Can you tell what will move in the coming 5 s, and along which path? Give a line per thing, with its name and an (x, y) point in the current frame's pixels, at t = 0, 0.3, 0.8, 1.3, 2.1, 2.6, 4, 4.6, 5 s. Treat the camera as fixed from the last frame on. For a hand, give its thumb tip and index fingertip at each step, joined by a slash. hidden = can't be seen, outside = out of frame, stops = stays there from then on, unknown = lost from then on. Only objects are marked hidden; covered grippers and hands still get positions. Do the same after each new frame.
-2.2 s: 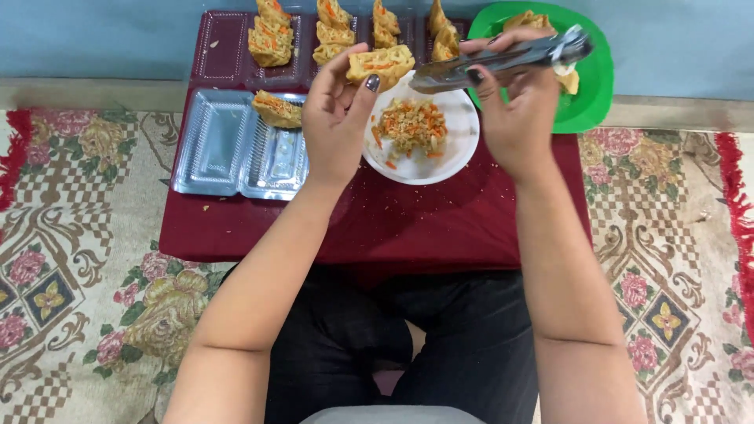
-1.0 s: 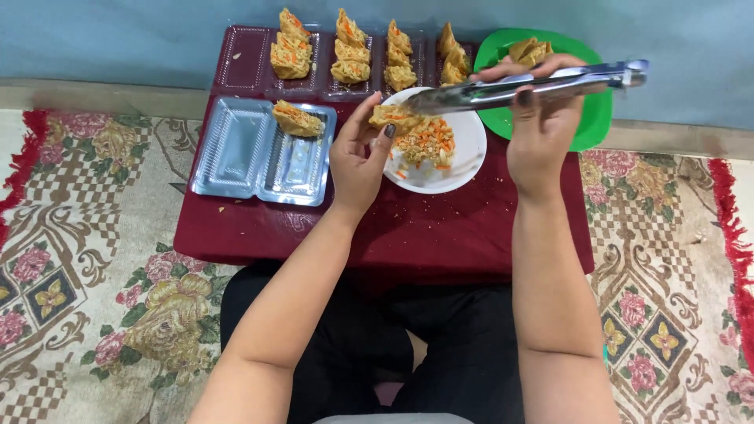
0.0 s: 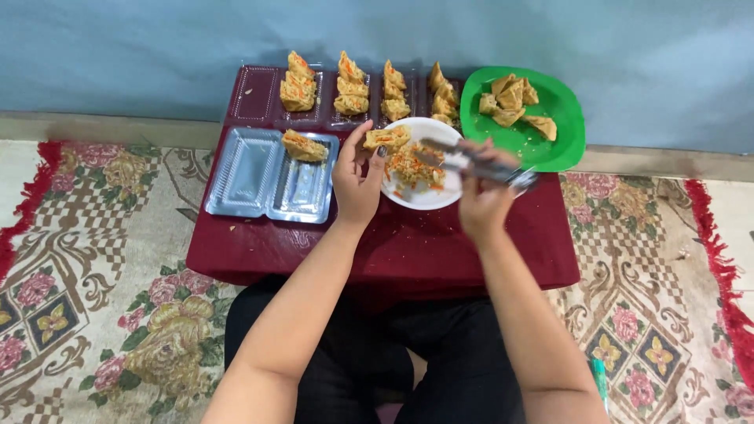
metal tongs: (477, 164) (455, 177) (458, 178) (458, 183) (471, 171) (476, 125) (480, 142) (494, 145) (480, 136)
stuffed fried tofu piece: (386, 139) (389, 143) (391, 142) (391, 142) (385, 137) (400, 123) (392, 135) stops
left hand: (381, 152)/(370, 125) (383, 153)/(373, 126) (384, 153)/(374, 126) (383, 153)/(372, 127) (379, 146)/(368, 120) (392, 136)/(381, 106) (383, 141)/(375, 113) stops
right hand: (462, 159)/(481, 160) (433, 181)/(457, 176) (428, 182)/(455, 174) (430, 184)/(455, 179) (447, 169)/(469, 155) (458, 136)/(470, 114) (464, 152)/(475, 138) (481, 159)/(491, 146) (464, 141)/(480, 132)

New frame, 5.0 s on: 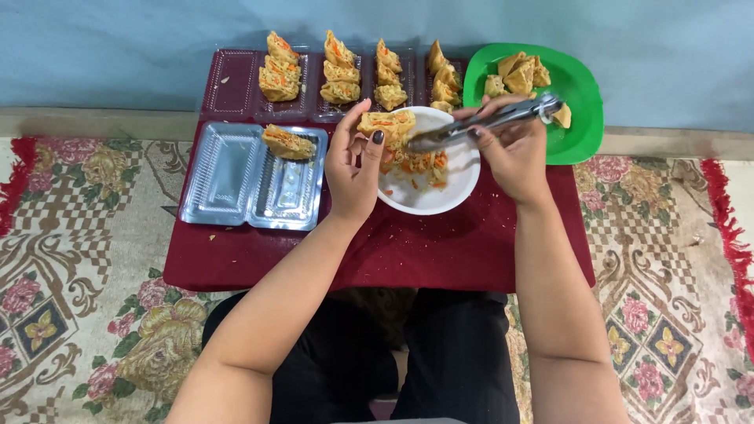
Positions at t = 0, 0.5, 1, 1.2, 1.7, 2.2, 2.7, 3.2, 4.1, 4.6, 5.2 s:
metal tongs: (485, 122) (462, 99) (468, 119) (474, 114) (489, 109) (471, 117) (521, 94) (499, 103) (492, 106) (482, 111) (534, 90)
stuffed fried tofu piece: (386, 126) (381, 125) (375, 119) (373, 118) (380, 122) (385, 126) (396, 134) (396, 138) (377, 120) (378, 122) (391, 127)
left hand: (378, 135)/(367, 102) (376, 137)/(363, 104) (370, 131)/(355, 102) (370, 132)/(352, 102) (377, 138)/(363, 107) (378, 146)/(370, 110) (389, 156)/(379, 111) (390, 160)/(387, 117) (373, 143)/(364, 106) (375, 142)/(366, 106) (383, 154)/(374, 108)
right hand: (467, 129)/(485, 118) (436, 121)/(447, 96) (448, 131)/(462, 114) (458, 116)/(470, 107) (471, 107)/(490, 101) (448, 121)/(466, 111) (542, 91)/(549, 80) (509, 103)/(522, 85) (477, 105)/(492, 99) (466, 113)/(481, 105) (555, 85)/(563, 75)

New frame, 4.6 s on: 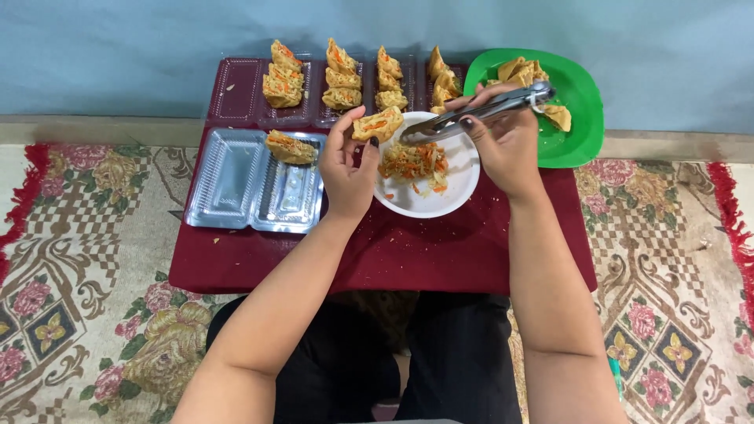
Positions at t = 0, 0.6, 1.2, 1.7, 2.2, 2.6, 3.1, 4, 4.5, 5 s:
metal tongs: (477, 113) (527, 91) (514, 101) (517, 101) (499, 106) (498, 106) (459, 114) (473, 124) (464, 127) (498, 111)
stuffed fried tofu piece: (377, 125) (390, 130) (394, 138) (399, 138) (397, 140) (377, 125) (380, 129) stops
left hand: (374, 145)/(365, 110) (382, 156)/(373, 111) (386, 161)/(382, 117) (393, 160)/(386, 120) (394, 159)/(384, 119) (374, 149)/(360, 111) (373, 150)/(365, 114) (369, 148)/(362, 106) stops
right hand: (461, 115)/(477, 107) (546, 86)/(555, 77) (530, 101)/(539, 85) (532, 100)/(542, 87) (512, 105)/(522, 90) (484, 109)/(499, 92) (434, 119)/(449, 109) (460, 121)/(475, 111) (447, 128)/(465, 117) (492, 103)/(505, 101)

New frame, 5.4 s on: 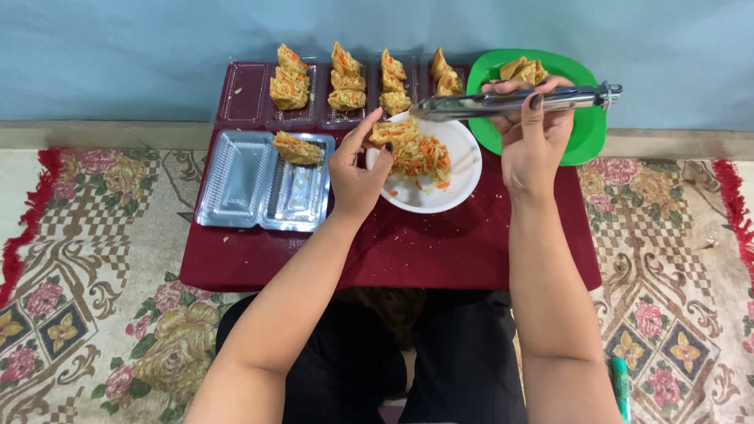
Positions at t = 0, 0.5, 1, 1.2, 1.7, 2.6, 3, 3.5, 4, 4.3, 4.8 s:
metal tongs: (514, 102) (494, 111) (524, 100) (499, 107) (464, 128) (481, 128) (489, 128) (463, 123) (459, 122) (476, 116) (480, 105)
stuffed fried tofu piece: (394, 133) (395, 140) (385, 131) (379, 123) (386, 126) (381, 126) (383, 132) stops
left hand: (386, 148)/(379, 106) (391, 152)/(385, 112) (383, 151)/(371, 113) (375, 147)/(360, 108) (381, 143)/(373, 108) (374, 148)/(366, 109) (375, 150)/(367, 115) (377, 150)/(367, 116) (372, 148)/(359, 111) (373, 149)/(362, 112) (377, 156)/(368, 114)
right hand: (541, 93)/(544, 90) (514, 101)/(520, 95) (544, 95)/(553, 90) (494, 101)/(507, 93) (445, 133)/(462, 121) (461, 136)/(473, 125) (466, 136)/(479, 125) (437, 126)/(453, 116) (434, 123)/(447, 118) (450, 116)/(462, 118) (461, 114)/(484, 92)

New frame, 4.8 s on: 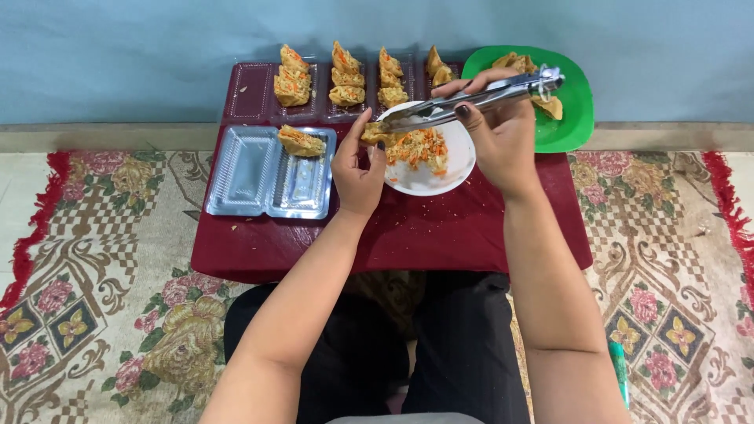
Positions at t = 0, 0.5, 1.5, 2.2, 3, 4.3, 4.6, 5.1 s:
metal tongs: (472, 100) (516, 102) (467, 149) (470, 144) (464, 148) (477, 165) (445, 160) (453, 154)
left hand: (377, 153)/(369, 113) (377, 154)/(369, 116) (377, 150)/(369, 115) (379, 150)/(369, 115) (373, 147)/(354, 112) (374, 146)/(360, 120) stops
right hand: (455, 109)/(476, 89) (506, 101)/(531, 88) (444, 151)/(467, 143) (449, 144)/(471, 139) (444, 152)/(467, 144) (465, 164)/(490, 157) (442, 157)/(468, 149) (437, 157)/(463, 149)

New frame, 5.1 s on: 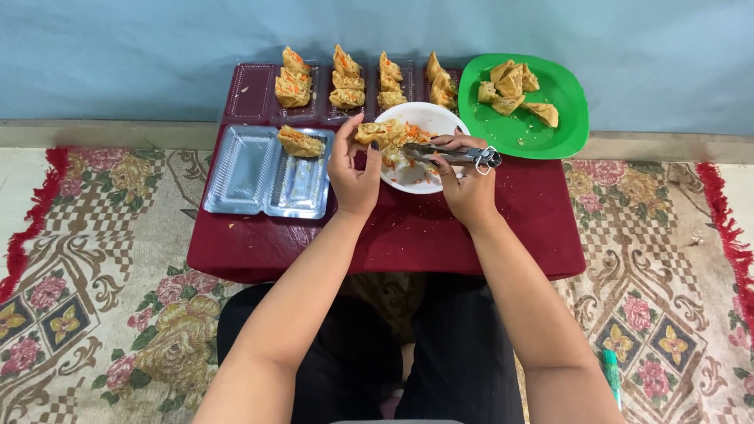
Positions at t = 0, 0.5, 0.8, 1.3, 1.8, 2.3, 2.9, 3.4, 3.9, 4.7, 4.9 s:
metal tongs: (450, 154) (453, 154) (467, 154) (466, 145) (463, 121) (462, 127) (492, 117) (460, 128) (503, 116) (480, 119) (479, 121)
stuffed fried tofu piece: (377, 134) (378, 134) (376, 132) (377, 134) (373, 134) (397, 119) (384, 128) (380, 126) (384, 130) (393, 139) (393, 140)
left hand: (373, 145)/(361, 117) (374, 143)/(361, 117) (373, 143)/(361, 116) (373, 145)/(362, 117) (372, 145)/(359, 117) (385, 132)/(380, 99) (378, 142)/(371, 109) (376, 140)/(361, 104) (378, 143)/(370, 107) (392, 150)/(390, 115) (392, 150)/(391, 113)
right hand: (434, 157)/(460, 149) (430, 156)/(454, 149) (443, 158)/(467, 150) (443, 146)/(467, 140) (442, 120)/(451, 118) (443, 126)/(450, 124) (497, 114)/(507, 109) (449, 124)/(463, 120) (519, 112)/(524, 110) (510, 112)/(506, 105) (508, 113)/(507, 106)

